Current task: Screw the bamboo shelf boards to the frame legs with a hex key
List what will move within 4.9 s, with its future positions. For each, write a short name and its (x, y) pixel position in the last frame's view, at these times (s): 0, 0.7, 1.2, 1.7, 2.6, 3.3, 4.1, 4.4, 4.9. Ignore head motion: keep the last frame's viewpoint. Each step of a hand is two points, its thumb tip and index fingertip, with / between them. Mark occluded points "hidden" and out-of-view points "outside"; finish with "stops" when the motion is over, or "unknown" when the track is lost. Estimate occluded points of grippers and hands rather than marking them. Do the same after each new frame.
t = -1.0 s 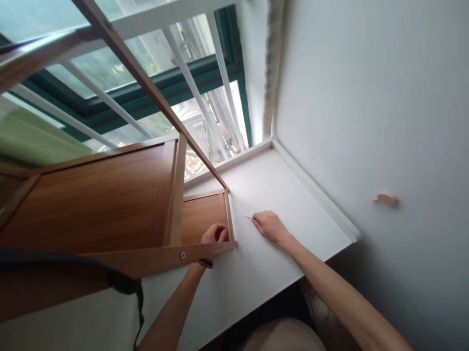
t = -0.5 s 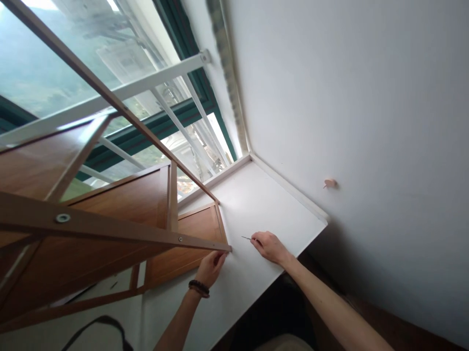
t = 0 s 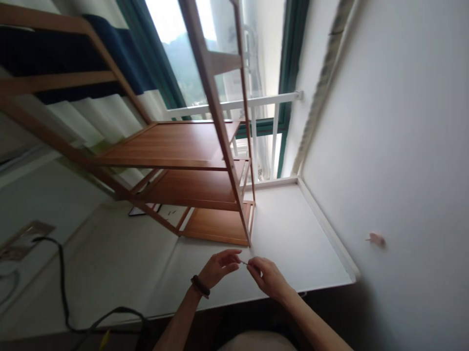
bamboo shelf rack frame: (180, 151) (180, 151) (180, 151) (200, 155) (240, 176) stops
bamboo shelf board: (218, 224) (218, 224) (218, 224) (233, 224) (251, 219) stops
L-shaped hex key: (245, 263) hidden hidden hidden hidden hidden (209, 210) (212, 202) (216, 200)
left hand: (238, 267)/(241, 253) (152, 250)/(156, 255) (165, 230)/(167, 227) (184, 234)/(190, 225) (194, 245)/(199, 245) (197, 237)/(203, 236) (207, 208)/(207, 209) (211, 201)/(211, 203) (215, 198)/(217, 200)
right hand: (251, 268)/(249, 270) (191, 258)/(195, 262) (192, 241)/(194, 249) (239, 230)/(242, 236) (199, 237)/(197, 247) (194, 230)/(193, 239) (221, 208)/(224, 209) (222, 196)/(223, 195) (224, 199)/(225, 201)

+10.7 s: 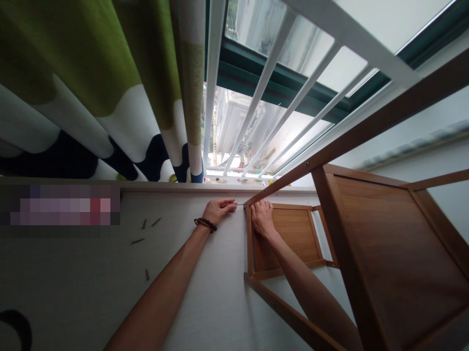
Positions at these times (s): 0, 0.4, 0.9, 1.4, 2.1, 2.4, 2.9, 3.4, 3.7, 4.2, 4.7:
L-shaped hex key: (239, 204) (238, 204) (239, 205) (235, 205) (237, 205) (239, 206) (235, 207) (237, 204) (238, 205) (240, 206) (217, 240)
left hand: (239, 206)/(236, 202) (237, 202)/(237, 202) (240, 208)/(238, 203) (234, 199)/(234, 202) (235, 201)/(238, 203) (242, 210)/(240, 204) (236, 200)/(231, 213) (235, 203)/(234, 212) (238, 202)/(238, 204) (242, 205)/(242, 207) (219, 239)/(219, 245)
right hand: (253, 205)/(251, 206) (253, 205)/(251, 206) (252, 205)/(249, 206) (252, 205)/(250, 207) (252, 205)/(249, 207) (252, 205)/(249, 207) (252, 204)/(249, 207) (252, 204)/(249, 207) (252, 204)/(249, 207) (253, 201)/(250, 206) (253, 225)/(251, 224)

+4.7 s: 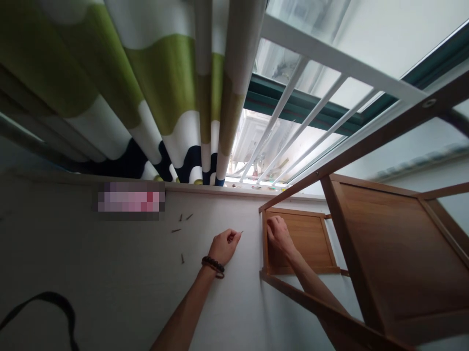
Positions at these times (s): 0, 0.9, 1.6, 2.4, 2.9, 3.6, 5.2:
bamboo shelf rack frame: (392, 239) (392, 239) (392, 239) (392, 239) (392, 239) (392, 239) (386, 188)
bamboo shelf board: (300, 242) (300, 242) (300, 242) (300, 242) (300, 242) (300, 242) (290, 243)
L-shaped hex key: (238, 234) (238, 295) (220, 254) stops
left hand: (240, 233)/(239, 239) (226, 275)/(226, 272) (195, 256)/(193, 253) (191, 242)/(184, 220) (164, 218)/(174, 211) (136, 227)/(133, 212) (265, 259)/(265, 256)
right hand: (269, 225)/(266, 224) (237, 296)/(235, 292) (211, 306)/(218, 285) (215, 255)/(219, 251) (216, 253)/(219, 250) (216, 253)/(219, 251) (328, 261)/(331, 250)

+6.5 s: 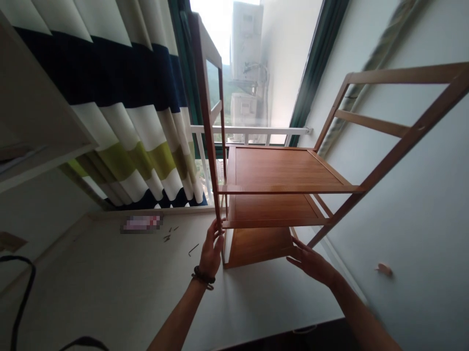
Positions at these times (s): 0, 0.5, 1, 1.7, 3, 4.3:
bamboo shelf board: (260, 246) (254, 264) (277, 313) (259, 321) (193, 331) (154, 286)
left hand: (220, 236)/(219, 221) (224, 243)/(228, 235) (223, 248)/(224, 245) (213, 304)/(217, 290) (161, 324)/(171, 317) (175, 263)/(177, 250)
right hand: (300, 252)/(291, 239) (282, 263)/(281, 266) (345, 328)/(341, 327) outside (248, 336)/(250, 327) (227, 271)/(229, 276)

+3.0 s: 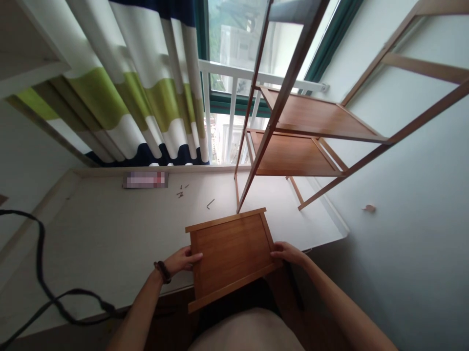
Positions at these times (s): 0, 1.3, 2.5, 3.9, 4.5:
bamboo shelf rack frame: (308, 132) (308, 132) (312, 129) (331, 185) (365, 183)
bamboo shelf board: (232, 256) (187, 233) stops
left hand: (202, 255)/(204, 252) (201, 212)/(197, 202) unknown
right hand: (271, 256)/(269, 252) (251, 215)/(252, 219) outside/(460, 82) outside/(437, 155) outside

